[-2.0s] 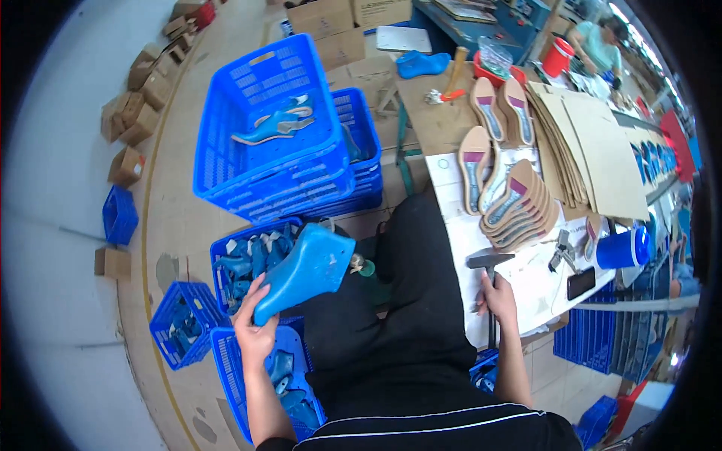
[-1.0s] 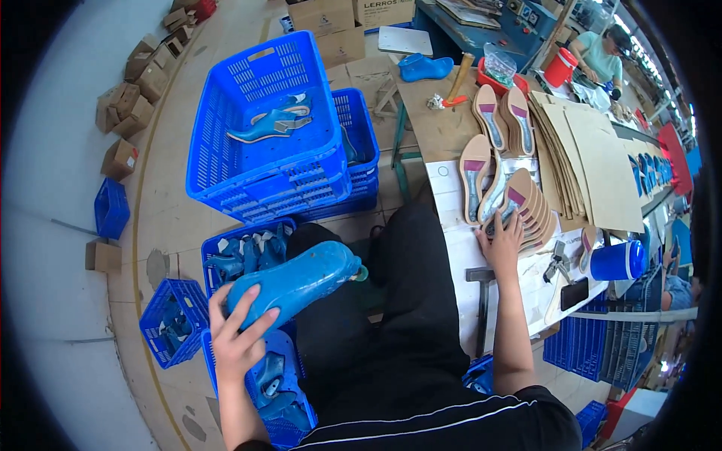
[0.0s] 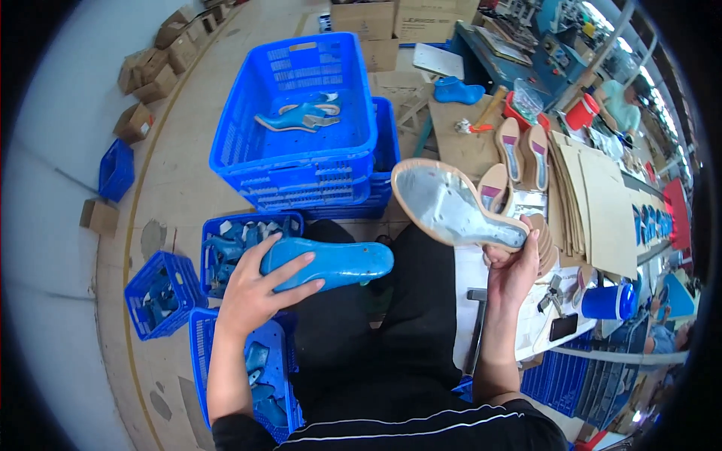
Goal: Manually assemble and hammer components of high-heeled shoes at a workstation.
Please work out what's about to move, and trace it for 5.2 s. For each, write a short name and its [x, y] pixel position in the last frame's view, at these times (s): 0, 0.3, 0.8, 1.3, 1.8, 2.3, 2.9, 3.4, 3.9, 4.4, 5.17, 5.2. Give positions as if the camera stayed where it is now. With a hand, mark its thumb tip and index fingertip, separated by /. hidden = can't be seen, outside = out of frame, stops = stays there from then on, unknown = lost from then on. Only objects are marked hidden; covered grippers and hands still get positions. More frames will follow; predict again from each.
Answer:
blue shoe last: [325, 264] [314, 273] [318, 271] [309, 271] [321, 280] stops
tan insole with purple patch: [457, 211] [503, 232] [515, 230] stops
tan insole with purple patch: [492, 189] [492, 189] [488, 197] [473, 174] [314, 269] [310, 271] [322, 270] stops
left hand: [292, 292]/[320, 287] [286, 319]/[280, 287] [297, 320]/[277, 283] [237, 289]/[235, 256] [265, 271]/[265, 257] [274, 288]/[267, 255] [286, 323]/[303, 282] [283, 322]/[302, 279] stops
right hand: [542, 237]/[524, 218] [514, 239]/[514, 228] [473, 226]/[486, 210] [486, 218]/[471, 210] [370, 286]/[370, 241] [369, 286]/[365, 243] [388, 263]/[369, 247] [389, 264]/[369, 249] [390, 254]/[368, 243] [385, 259]/[367, 249] [441, 261]/[434, 255] [453, 267]/[450, 261]

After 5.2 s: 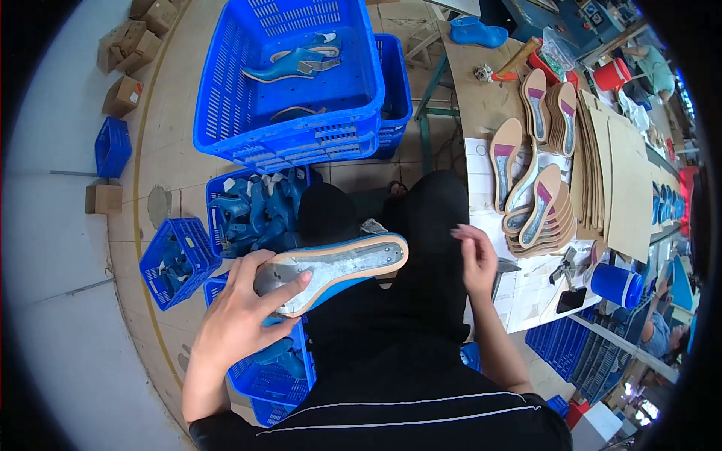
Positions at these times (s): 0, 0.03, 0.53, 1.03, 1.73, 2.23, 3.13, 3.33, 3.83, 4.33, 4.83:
black-handled hammer: [500, 275] [500, 275] [496, 288] [533, 293] [415, 288] [541, 361] [428, 241] [430, 229] [529, 258] [509, 284] [512, 267]
blue shoe last: [332, 276] [332, 276] [334, 278] [331, 282] [334, 283] [339, 278] [334, 287] [330, 295] [194, 135] [255, 119] hidden
tan insole with purple patch: [331, 267] [331, 267] [333, 268] [333, 268] [335, 271] [336, 269] [334, 272] [308, 255] [188, 114] hidden hidden
left hand: [292, 319]/[314, 282] [292, 319]/[314, 282] [291, 320]/[315, 284] [291, 320]/[315, 282] [292, 323]/[319, 283] [293, 319]/[319, 283] [292, 302]/[258, 279] [281, 306]/[244, 291] [201, 101]/[210, 101] [254, 101]/[244, 108] [280, 295]/[268, 297]
right hand: [463, 238]/[456, 229] [475, 243]/[472, 236] [491, 284]/[506, 281] [507, 292]/[513, 284] [424, 291]/[438, 282] [487, 362]/[496, 330] [409, 254]/[431, 243] [419, 231]/[435, 236] [520, 243]/[513, 246] [503, 270]/[503, 282] [510, 267]/[523, 265]

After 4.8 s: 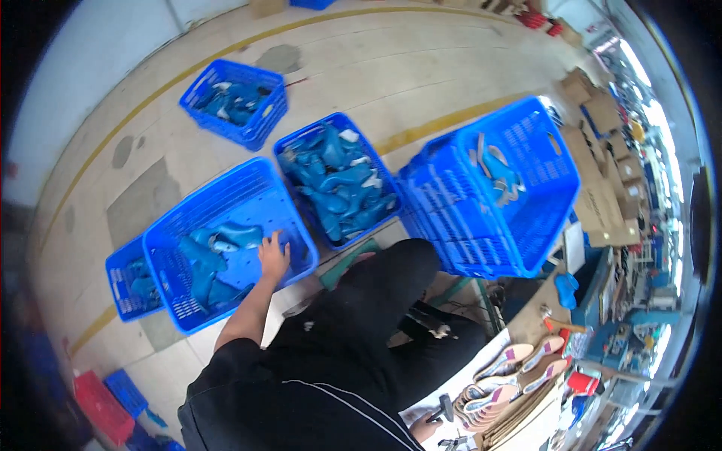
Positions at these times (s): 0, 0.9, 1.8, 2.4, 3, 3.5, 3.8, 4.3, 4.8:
blue shoe last: hidden [254, 243] [276, 253] [264, 229] [454, 301] [460, 308] [450, 304] stops
tan insole with purple patch: [493, 398] [493, 398] [493, 398] [493, 398] [493, 398] [493, 398] [496, 395] [485, 400] [515, 355]
left hand: [291, 246]/[282, 234] [229, 224]/[231, 236] [278, 231]/[276, 234] [241, 204]/[252, 197] [460, 266]/[462, 247] [450, 294]/[454, 271] [434, 292]/[440, 268] [432, 255]/[446, 245] [432, 263]/[442, 250]
right hand: [432, 412]/[437, 419] [468, 332]/[461, 329] [456, 331]/[455, 326] [448, 330]/[459, 311] [436, 346]/[462, 326] [466, 358]/[484, 349] [481, 384]/[497, 392] [485, 409]/[495, 411] [498, 376]/[518, 364]

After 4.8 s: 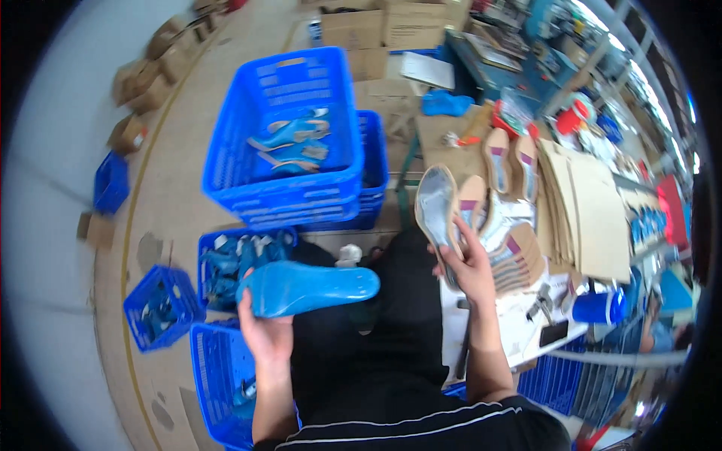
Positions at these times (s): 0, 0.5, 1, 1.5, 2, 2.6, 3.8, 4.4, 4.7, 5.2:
blue shoe last: [307, 288] [303, 288] [305, 289] [315, 294] [311, 297] [306, 299] [311, 302] stops
tan insole with purple patch: [440, 220] [509, 247] stops
tan insole with purple patch: [472, 203] [472, 203] [486, 215] [312, 285] [305, 286] [307, 288] [312, 288] [314, 284] stops
left hand: [244, 292]/[253, 269] [241, 293]/[256, 276] [244, 300]/[258, 282] [233, 282]/[250, 264] [243, 290]/[253, 272] [239, 292]/[251, 275] [279, 335]/[292, 302] stops
right hand: [450, 252]/[456, 219] [475, 251]/[488, 237] [485, 240]/[487, 238] [361, 278]/[363, 278] [362, 303]/[365, 263] [359, 306]/[357, 266] [375, 282]/[360, 270] [375, 281]/[359, 265] [377, 281]/[359, 261] [381, 278]/[360, 260]

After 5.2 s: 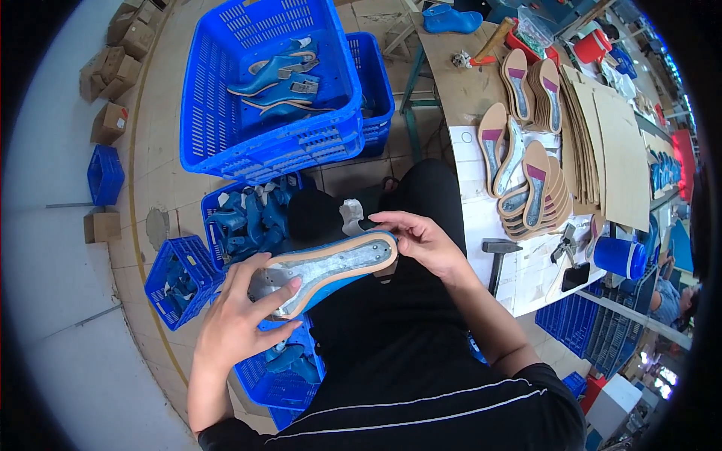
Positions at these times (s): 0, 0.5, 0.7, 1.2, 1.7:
right hand: [400, 241]/[372, 217] [431, 231]/[412, 213] [441, 241]/[429, 222] [407, 237]/[375, 228] [404, 236]/[376, 228]

